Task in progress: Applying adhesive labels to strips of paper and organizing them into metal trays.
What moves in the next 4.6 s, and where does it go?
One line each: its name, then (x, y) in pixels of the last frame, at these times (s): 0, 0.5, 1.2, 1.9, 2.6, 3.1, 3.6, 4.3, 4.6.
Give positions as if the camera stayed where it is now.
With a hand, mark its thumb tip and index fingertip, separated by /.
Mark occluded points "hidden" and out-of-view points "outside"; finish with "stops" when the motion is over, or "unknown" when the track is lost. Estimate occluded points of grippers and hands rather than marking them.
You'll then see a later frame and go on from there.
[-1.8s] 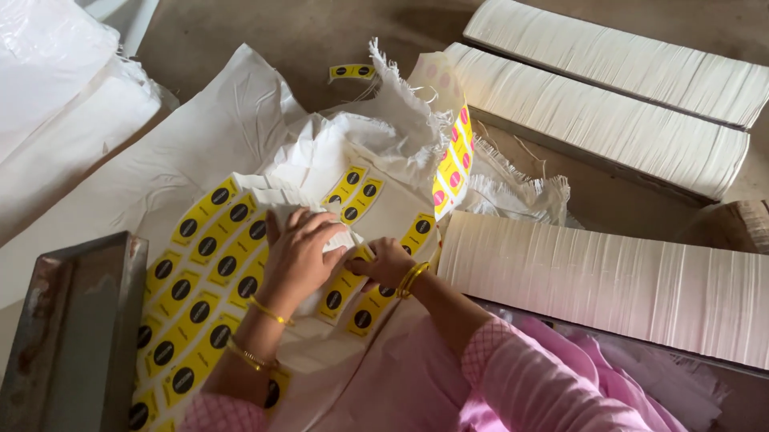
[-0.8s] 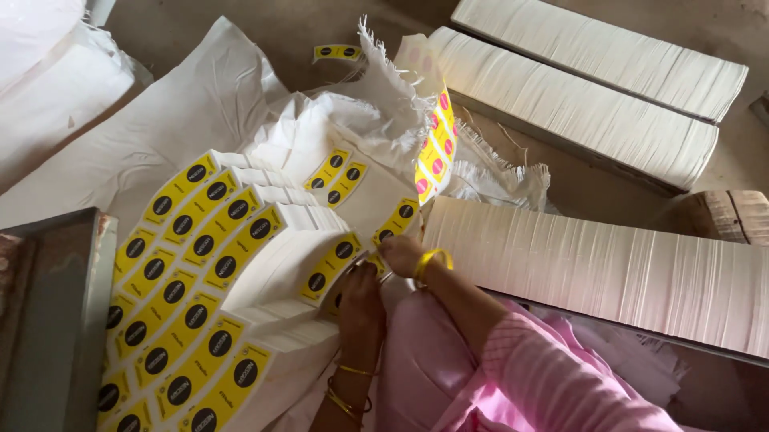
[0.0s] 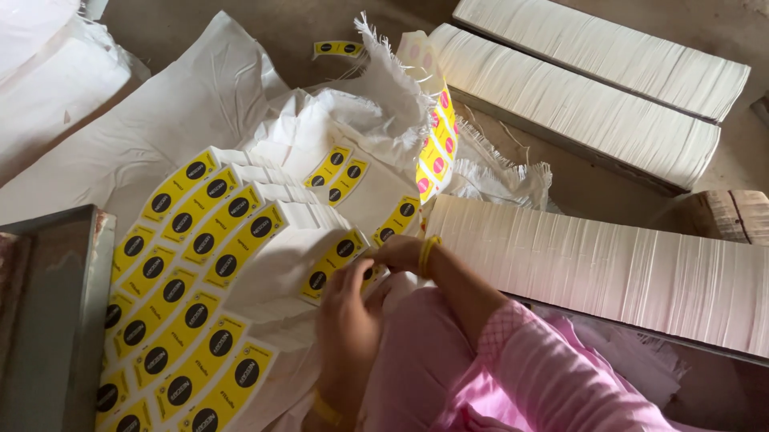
bundle of yellow printed paper strips: (364, 278) (352, 290) (371, 291) (372, 283) (370, 282) (376, 290) (429, 256) (456, 410) (471, 420)
left hand: (385, 284)/(368, 257) (249, 283)/(232, 267) (238, 287)/(232, 271) (238, 291)/(230, 272) (245, 291)/(230, 272) (248, 294)/(233, 274) (246, 295)/(234, 274) (382, 421)/(390, 364) outside/(377, 377)
right hand: (376, 270)/(356, 265) (356, 297)/(353, 264) (382, 294)/(371, 268) (381, 283)/(373, 261) (370, 296)/(383, 262) (379, 329)/(381, 283) (407, 279)/(404, 248) (435, 427)/(444, 376) outside/(463, 384)

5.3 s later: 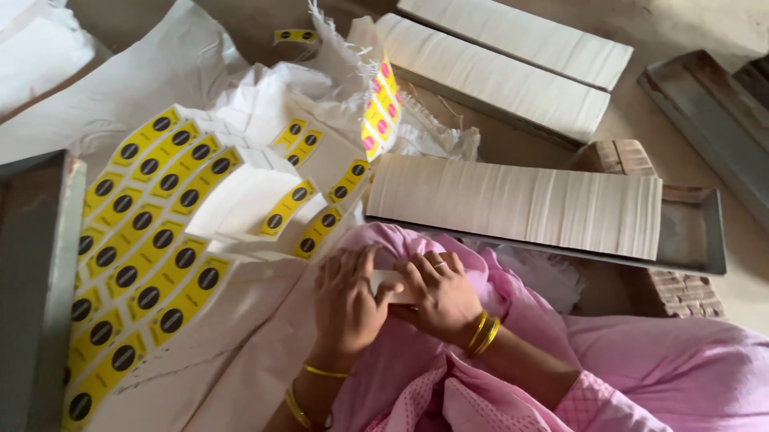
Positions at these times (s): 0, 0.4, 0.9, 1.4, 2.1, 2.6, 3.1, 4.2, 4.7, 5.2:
bundle of yellow printed paper strips: (396, 288) (417, 269) (685, 225) (667, 227) (636, 234) hidden hidden hidden hidden hidden
bundle of yellow printed paper strips: (317, 233) (317, 233) (317, 233) (317, 233) (317, 233) hidden hidden (333, 222) (328, 219) (328, 215)
left hand: (401, 281)/(370, 238) (382, 267)/(405, 239) (574, 237)/(606, 198) (670, 263)/(681, 199) (684, 269)/(703, 209) (333, 203)/(339, 198) (341, 217)/(340, 212) (322, 222)/(328, 216) (277, 177)/(279, 162) (218, 207)/(214, 203)
right hand: (393, 310)/(403, 265) (417, 289)/(427, 254) (682, 222)/(700, 231) (677, 194)/(667, 198) (652, 215)/(641, 202) (684, 207)/(682, 200) (670, 213)/(674, 207) (574, 190)/(569, 175) (323, 240)/(309, 223) (334, 214)/(330, 207)

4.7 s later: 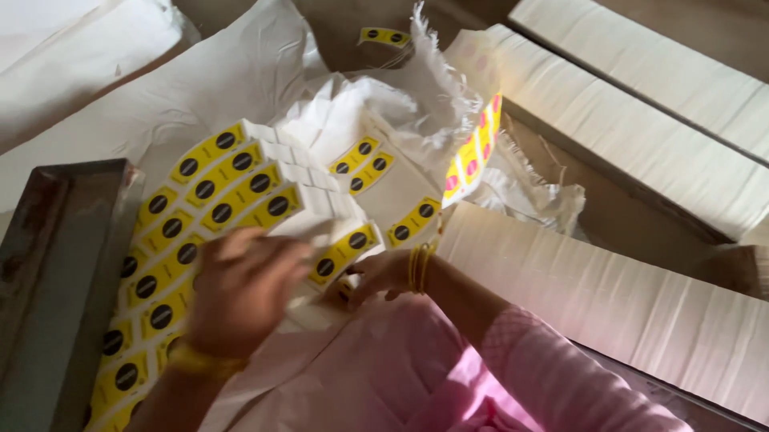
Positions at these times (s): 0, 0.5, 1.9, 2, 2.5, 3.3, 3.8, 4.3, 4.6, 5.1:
bundle of yellow printed paper strips: (357, 283) (354, 273) (418, 425) (420, 427) outside outside outside outside outside hidden
left hand: (301, 268)/(305, 249) (231, 271)/(227, 265) (360, 418)/(335, 341) (295, 391)/(306, 332) outside/(376, 378) (407, 401)/(430, 380) outside outside outside (386, 254)/(372, 237)
right hand: (347, 309)/(335, 278) (364, 273)/(361, 259) (413, 422)/(420, 367) (415, 423)/(420, 372) (416, 425)/(426, 382) outside/(477, 417) outside outside outside outside/(768, 298)

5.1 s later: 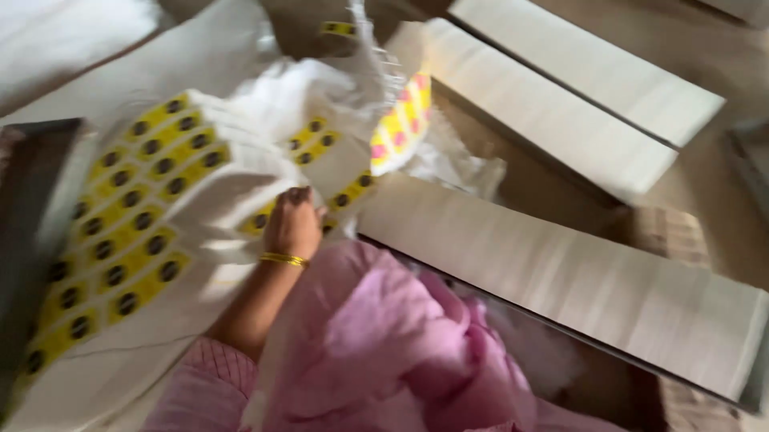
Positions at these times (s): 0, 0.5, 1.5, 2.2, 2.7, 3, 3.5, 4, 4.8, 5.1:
bundle of yellow printed paper strips: (270, 215) (270, 215) (291, 215) (298, 215) (301, 207) (290, 217) (293, 216) (291, 218) (289, 218) (299, 221)
left hand: (322, 208)/(311, 193) (302, 212)/(295, 185) (286, 185)/(295, 167) (299, 189)/(305, 181) (303, 187)/(305, 184) (300, 187)/(301, 187) (301, 201)/(307, 185) (267, 159)/(273, 144) stops
right hand: (681, 270)/(676, 260) (360, 218)/(361, 209) (308, 207)/(311, 209) (306, 213)/(318, 214) (304, 215)/(308, 216) (303, 215)/(306, 215) (302, 214)/(307, 214) (299, 205)/(307, 212) (306, 215)/(318, 213) (319, 215)/(322, 211)

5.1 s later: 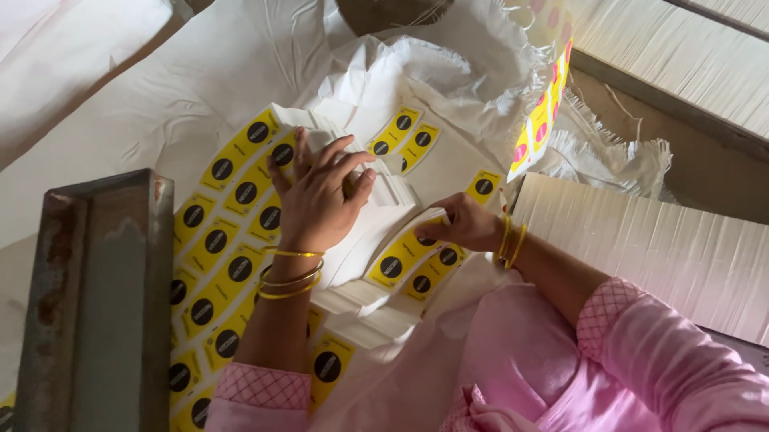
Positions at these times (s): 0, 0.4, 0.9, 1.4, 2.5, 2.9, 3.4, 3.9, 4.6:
bundle of yellow printed paper strips: (407, 250) (572, 276) outside outside outside outside outside outside outside
left hand: (372, 178)/(369, 162) (375, 170)/(359, 133) outside/(513, 414) (479, 425)/(465, 379) outside/(505, 376) (416, 410)/(477, 335) outside/(497, 393) outside outside
right hand: (420, 234)/(418, 227) (597, 272)/(597, 256) outside/(574, 415) outside/(543, 416) outside/(536, 420) outside/(528, 415) outside/(537, 409) outside outside

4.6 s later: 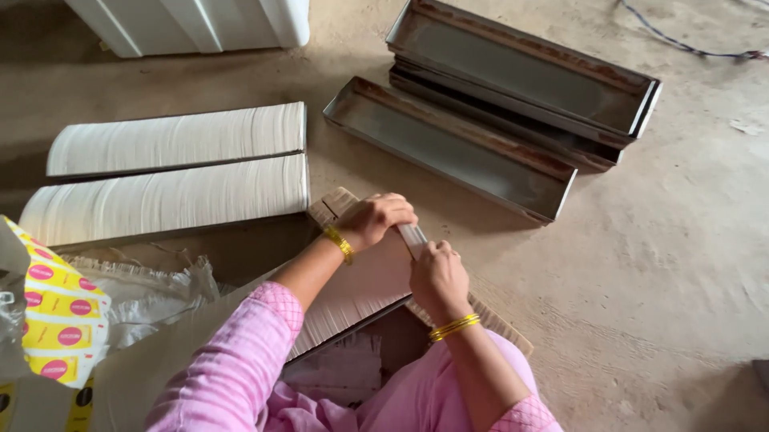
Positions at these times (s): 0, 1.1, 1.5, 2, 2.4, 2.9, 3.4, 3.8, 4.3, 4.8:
left hand: (399, 218)/(412, 217) (382, 220)/(411, 182) (431, 276)/(405, 221) (444, 281)/(409, 226) (398, 202)/(395, 188) (408, 209)/(408, 205) (398, 220)/(397, 203) (394, 214)/(397, 202) (399, 233)/(387, 205) (433, 294)/(427, 231)
right hand: (413, 262)/(427, 256) (414, 220)/(430, 217) (420, 217)/(429, 204) (417, 220)/(411, 210) (418, 223)/(415, 212) (418, 220)/(420, 217) (416, 226)/(414, 209) (417, 228)/(414, 220) (414, 235)/(413, 226) (414, 233)/(415, 229)

